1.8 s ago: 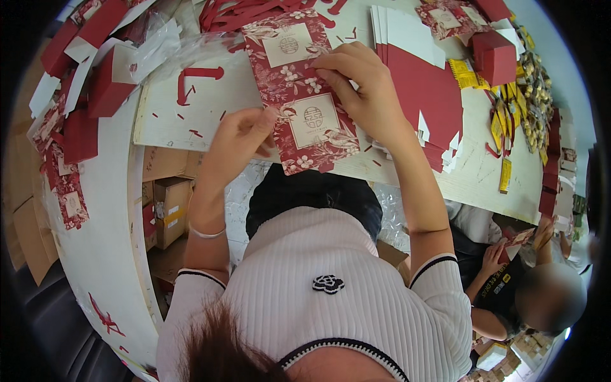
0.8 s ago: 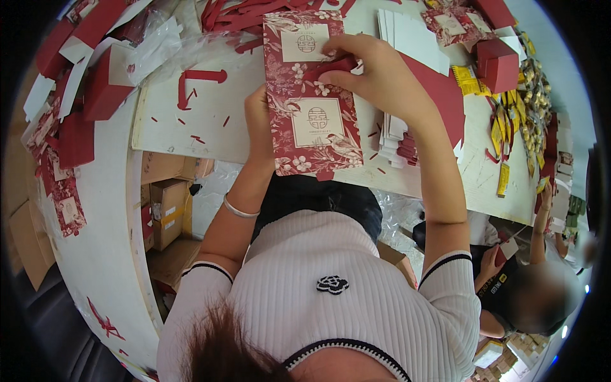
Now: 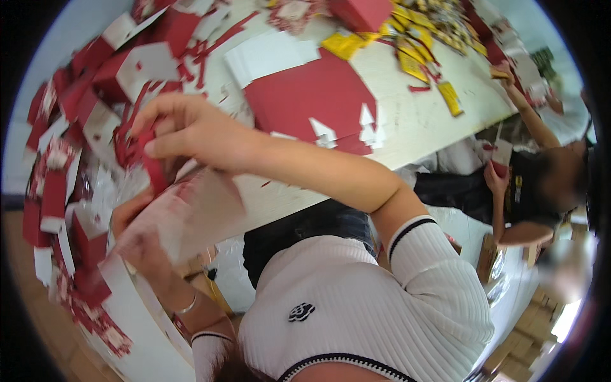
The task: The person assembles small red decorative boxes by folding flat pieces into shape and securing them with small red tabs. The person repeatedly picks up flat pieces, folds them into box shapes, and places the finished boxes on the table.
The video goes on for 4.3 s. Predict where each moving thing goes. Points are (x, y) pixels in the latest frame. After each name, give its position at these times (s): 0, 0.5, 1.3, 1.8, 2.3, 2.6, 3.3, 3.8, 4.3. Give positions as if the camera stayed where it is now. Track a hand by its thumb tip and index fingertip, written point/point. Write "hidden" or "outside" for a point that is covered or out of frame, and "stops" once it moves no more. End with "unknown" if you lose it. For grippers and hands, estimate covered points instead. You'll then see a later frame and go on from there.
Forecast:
red floral gift box: (181, 218) (351, 117) (458, 64) stops
red floral gift box: (305, 95) (305, 98) (305, 102) (230, 122) (232, 130) (206, 128) (191, 156) (197, 144) (198, 153)
left hand: (145, 214)/(140, 195) (199, 147)/(222, 124) (308, 138)/(266, 96) (195, 143)/(175, 103) (159, 253)/(136, 110) (167, 162)/(126, 124) (164, 172)/(126, 128) (174, 181)/(163, 166) (179, 164)/(146, 147)
right hand: (148, 151)/(139, 140) (397, 86)/(365, 64) (275, 59)/(290, 57) (282, 44)/(242, 2) (274, 160)/(245, 67) (239, 141)/(223, 30) (267, 134)/(204, 69) (235, 112)/(213, 106) (239, 147)/(190, 101)

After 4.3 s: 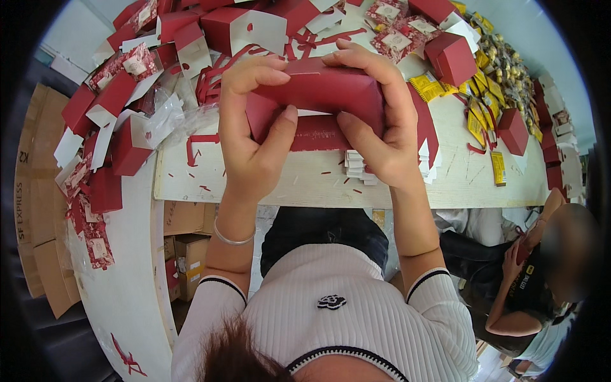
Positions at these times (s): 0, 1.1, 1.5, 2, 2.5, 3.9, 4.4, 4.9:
red floral gift box: (315, 105) (325, 123) (323, 118) (333, 114) (304, 94) (421, 194) (387, 172) (314, 116)
left hand: (291, 107)/(281, 77) (333, 141)/(319, 83) (335, 127)/(310, 67) (331, 123)/(302, 55) (315, 137)/(242, 39) (389, 176)/(399, 100) (373, 224)/(348, 85) (220, 128)/(226, 104)
right hand: (347, 117)/(340, 64) (366, 82)/(369, 76) (349, 100)/(354, 79) (368, 99)/(354, 43) (414, 76)/(365, 22) (450, 146)/(425, 120) (464, 153)/(433, 120) (483, 125)/(429, 80)

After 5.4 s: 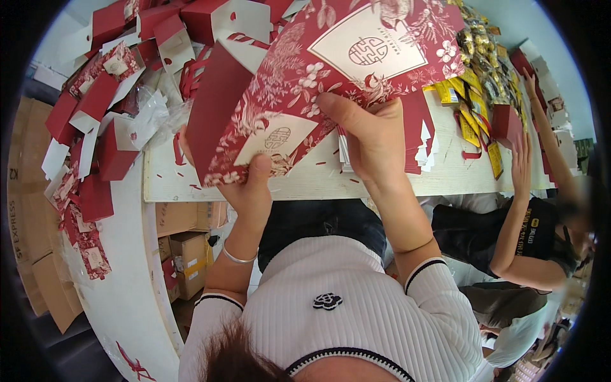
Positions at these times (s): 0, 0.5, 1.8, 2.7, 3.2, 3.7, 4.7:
red floral gift box: (305, 91) (282, 109) (305, 117) stops
red ribbon tab: (178, 145) (178, 145) (190, 137) (322, 142) (307, 143) (301, 135) (352, 134)
left hand: (254, 152)/(202, 126) (290, 159)/(262, 114) (183, 151)/(174, 143) (276, 147)/(283, 130) (320, 160)/(306, 136) (304, 145)/(306, 120) (333, 138)/(339, 119)
right hand: (322, 107)/(326, 66) (278, 158)/(269, 132) (248, 145)/(226, 113) (322, 141)/(332, 122) (351, 147)/(336, 159) (347, 148)/(354, 144) (357, 139)/(360, 132)

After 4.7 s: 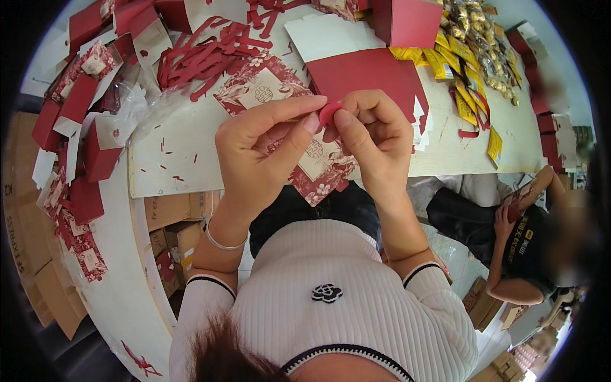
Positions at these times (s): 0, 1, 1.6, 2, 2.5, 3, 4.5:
red floral gift box: (282, 110) (282, 130) (277, 136) (279, 139) stops
red ribbon tab: (329, 114) (298, 118) (279, 124) (278, 126) (281, 127) (282, 128) (296, 117)
left hand: (309, 119)/(314, 97) (287, 158)/(292, 150) (233, 144)/(258, 130) (267, 145)/(271, 133) (264, 142)/(274, 135) (272, 141)/(274, 131) (268, 136)/(282, 133)
right hand: (336, 119)/(339, 111) (311, 115)/(299, 109) (289, 121)/(279, 114) (283, 121)/(276, 115) (288, 125)/(280, 120) (291, 127)/(287, 120) (298, 119)/(296, 110)

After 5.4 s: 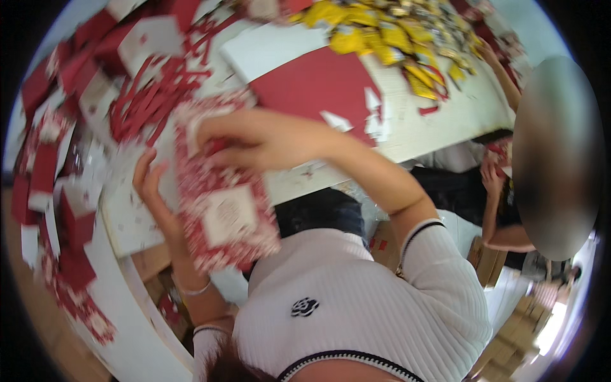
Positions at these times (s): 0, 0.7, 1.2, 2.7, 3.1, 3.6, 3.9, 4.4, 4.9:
red floral gift box: (224, 181) (390, 15) (434, 3) stops
red floral gift box: (310, 81) (310, 81) (308, 90) (285, 209) (237, 236) (236, 240) (233, 239) (239, 236) (239, 228)
left hand: (191, 174)/(167, 165) (200, 127)/(230, 60) unknown
right hand: (218, 163)/(205, 152) (445, 21)/(409, 13) (295, 80)/(293, 62) (312, 239)/(324, 184) (257, 220)/(255, 141) (285, 250)/(255, 173) (274, 222)/(250, 183) (268, 219)/(255, 211) (271, 216)/(256, 203)

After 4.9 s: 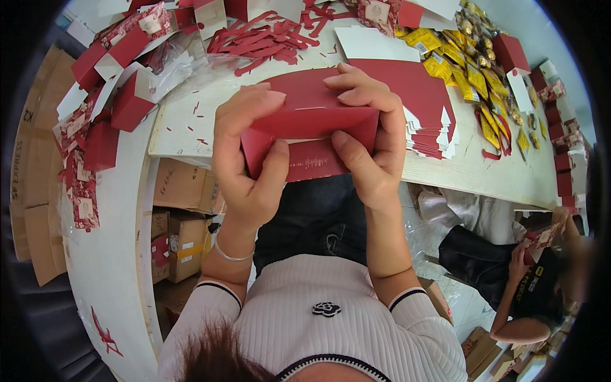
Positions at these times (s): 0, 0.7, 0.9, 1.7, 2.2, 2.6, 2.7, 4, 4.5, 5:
red floral gift box: (310, 124) (320, 124) (308, 107) (280, 132) (297, 126) (301, 112) stops
red ribbon tab: hidden hidden hidden hidden hidden hidden (356, 52) (332, 164) (322, 173) (321, 152)
left hand: (282, 142)/(264, 97) (324, 241)/(309, 203) (191, 151)/(213, 108) (280, 184)/(286, 156) (280, 150)/(289, 128) (248, 147)/(267, 149) (230, 148)/(252, 144) (319, 156)/(328, 139) (320, 166)/(330, 129) (316, 158)/(322, 125)
right hand: (340, 139)/(343, 100) (372, 127)/(356, 73) (319, 166)/(349, 84) (301, 171)/(281, 136) (348, 87)/(347, 81) (346, 73)/(346, 71) (367, 43)/(367, 51) (341, 161)/(346, 135) (332, 169)/(328, 158) (330, 158)/(328, 147)

